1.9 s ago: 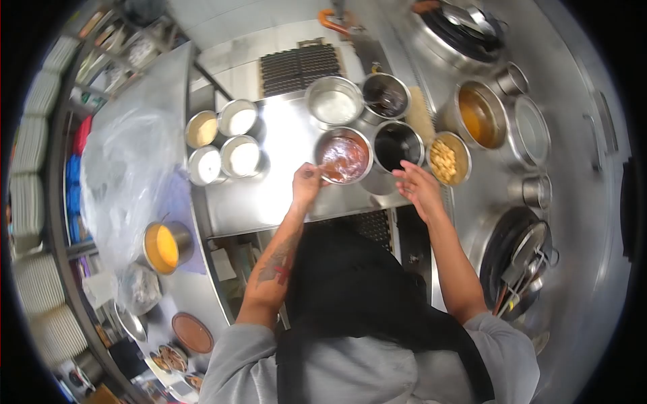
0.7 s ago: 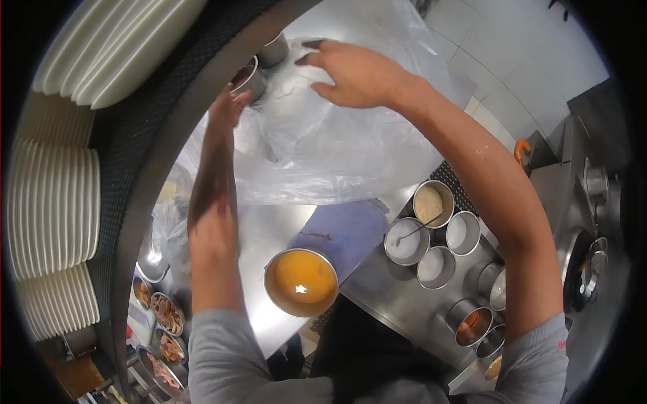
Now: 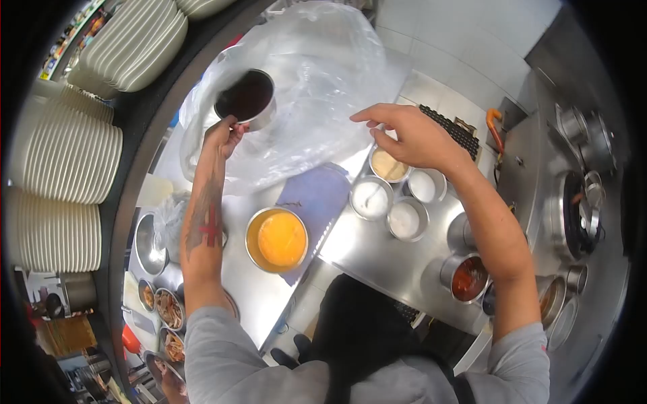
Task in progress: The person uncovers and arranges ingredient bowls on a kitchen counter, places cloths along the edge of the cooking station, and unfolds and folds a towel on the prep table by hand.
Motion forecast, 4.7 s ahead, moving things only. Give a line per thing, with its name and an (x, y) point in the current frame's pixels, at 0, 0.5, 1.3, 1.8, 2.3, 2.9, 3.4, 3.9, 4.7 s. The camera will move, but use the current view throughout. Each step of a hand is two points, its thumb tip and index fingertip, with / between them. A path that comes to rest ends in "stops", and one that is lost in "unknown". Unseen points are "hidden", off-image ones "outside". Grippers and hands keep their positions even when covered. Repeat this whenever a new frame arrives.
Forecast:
steel pot of dark red sauce: (247, 99) (425, 253) (453, 228) (460, 209) stops
steel pot of black sauce: hidden hidden hidden hidden hidden (236, 65) (291, 86) (417, 255) (435, 256)
left hand: (234, 117)/(235, 124) (398, 266)/(397, 267) (443, 243)/(442, 244) (467, 245)/(457, 248) (211, 77)/(207, 76) (226, 67)/(228, 69) (270, 100)/(275, 104) (403, 275)/(402, 275) (409, 296)/(407, 286)
right hand: (380, 131)/(360, 119) (495, 332)/(494, 320) (465, 371)/(464, 364) (469, 357)/(469, 350) (402, 217)/(390, 205) (418, 248)/(412, 240) (438, 273)/(430, 265) (483, 348)/(482, 341) (461, 338)/(459, 330)

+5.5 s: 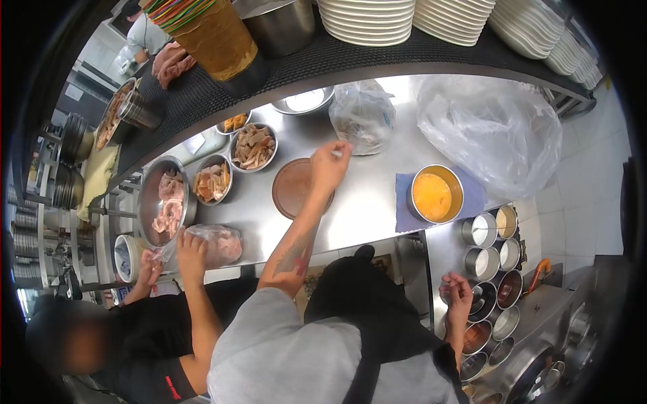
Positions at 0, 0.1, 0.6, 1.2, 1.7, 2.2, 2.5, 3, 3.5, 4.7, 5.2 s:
tall brown container with rubber bands: (210, 35) (210, 35) (210, 35) (210, 35) (182, 10) (459, 257) (461, 236) hidden hidden hidden hidden
left hand: (351, 146)/(347, 146) (347, 181)/(341, 173) (404, 188)/(408, 174) (495, 223)/(523, 194) outside/(153, 3) (467, 279)/(474, 256) (462, 259)/(456, 244) outside outside (198, 394)/(201, 388) outside/(183, 401)
right hand: (453, 281)/(452, 274) (452, 277)/(450, 269) (450, 285)/(449, 276) (436, 369)/(438, 363) (458, 362)/(461, 354) (430, 396)/(433, 390) outside/(416, 401) outside (268, 397)/(266, 393) (183, 352)/(184, 350) (158, 367)/(160, 365)

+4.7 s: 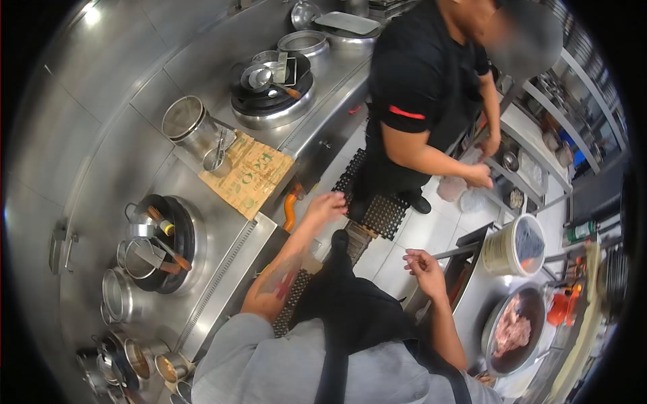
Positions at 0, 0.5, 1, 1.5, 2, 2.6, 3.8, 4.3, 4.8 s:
blue-gray towel: (529, 240) (529, 240) (529, 240) (529, 240) (529, 240) (527, 242) (538, 183) (554, 225) (542, 226)
left hand: (338, 195)/(341, 197) (328, 114)/(331, 118) (343, 158)/(338, 154) (421, 239)/(420, 249) (562, 235)/(561, 239) (543, 234)/(543, 242) (562, 188)/(566, 219) (556, 227)/(566, 244) (566, 218)/(559, 232)
right hand: (408, 260)/(407, 253) (402, 147)/(402, 146) (378, 120)/(377, 122) (341, 145)/(339, 150) (434, 212)/(429, 217) (514, 255)/(512, 262) (547, 201)/(552, 223) (503, 277)/(500, 290) (513, 330)/(508, 326)

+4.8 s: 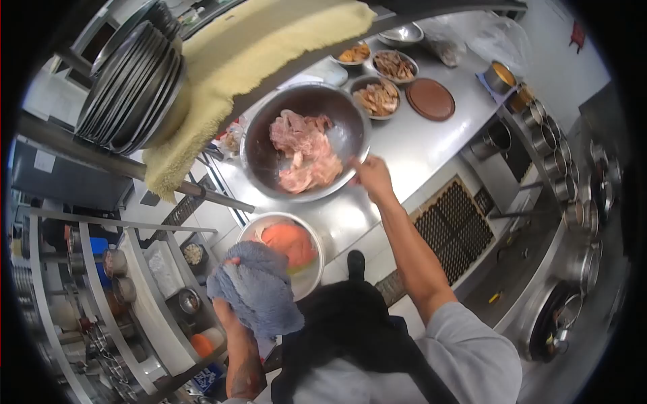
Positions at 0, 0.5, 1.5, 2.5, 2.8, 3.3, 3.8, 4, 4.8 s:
blue-gray towel: (258, 286) (267, 274) (242, 282) (354, 396) outside outside outside outside outside
left hand: (212, 284)/(230, 263) (215, 286)/(233, 274) (180, 291)/(200, 279) outside outside outside outside outside outside
right hand: (350, 158)/(351, 167) (352, 154)/(356, 165) (363, 205)/(384, 178) outside outside outside outside outside outside

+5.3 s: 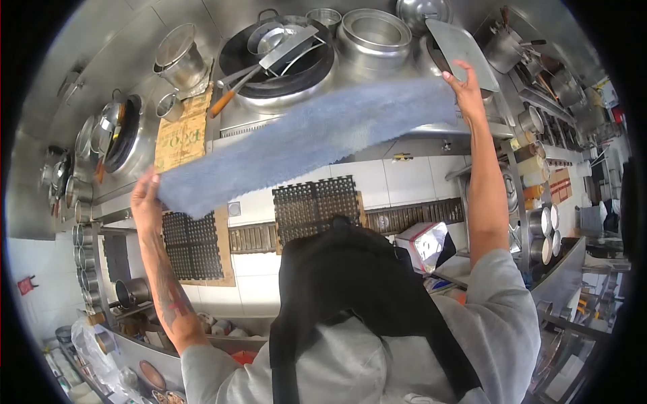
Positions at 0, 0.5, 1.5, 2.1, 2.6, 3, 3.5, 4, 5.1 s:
blue-gray towel: (308, 138) (308, 155) (173, 272) (130, 301) (129, 294) (158, 225) (183, 210) (220, 183) (204, 143)
left hand: (160, 179)/(153, 164) (211, 176)/(211, 170) (141, 260)/(134, 259) (74, 366)/(73, 358) (100, 358)/(100, 352) (155, 328)/(151, 313) (132, 301)/(123, 289) (154, 275)/(154, 270) (123, 251)/(103, 243)
right hand: (442, 77)/(444, 65) (423, 137)/(424, 129) (145, 234)/(144, 234) (213, 173)/(217, 164) (215, 95)/(210, 83) (224, 88)/(222, 80) (263, 72)/(259, 64) (283, 52)/(272, 41) (336, 31)/(335, 13)

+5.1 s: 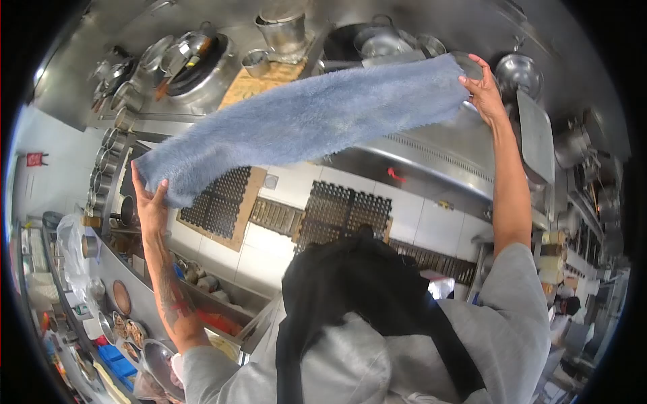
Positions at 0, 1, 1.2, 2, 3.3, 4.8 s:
blue-gray towel: (308, 119) (387, 153) (391, 153) (379, 147) stops
pink cloth: hidden hidden hidden hidden (133, 395) (264, 173)
left hand: (165, 180)/(145, 161) (299, 109)/(289, 112) (319, 114)/(301, 103) (331, 162)/(307, 148) outside (178, 195)/(194, 186)
right hand: (459, 78)/(462, 60) (476, 172)/(478, 176) (462, 166)/(481, 167) (446, 183)/(467, 176) outside (316, 92)/(308, 89)

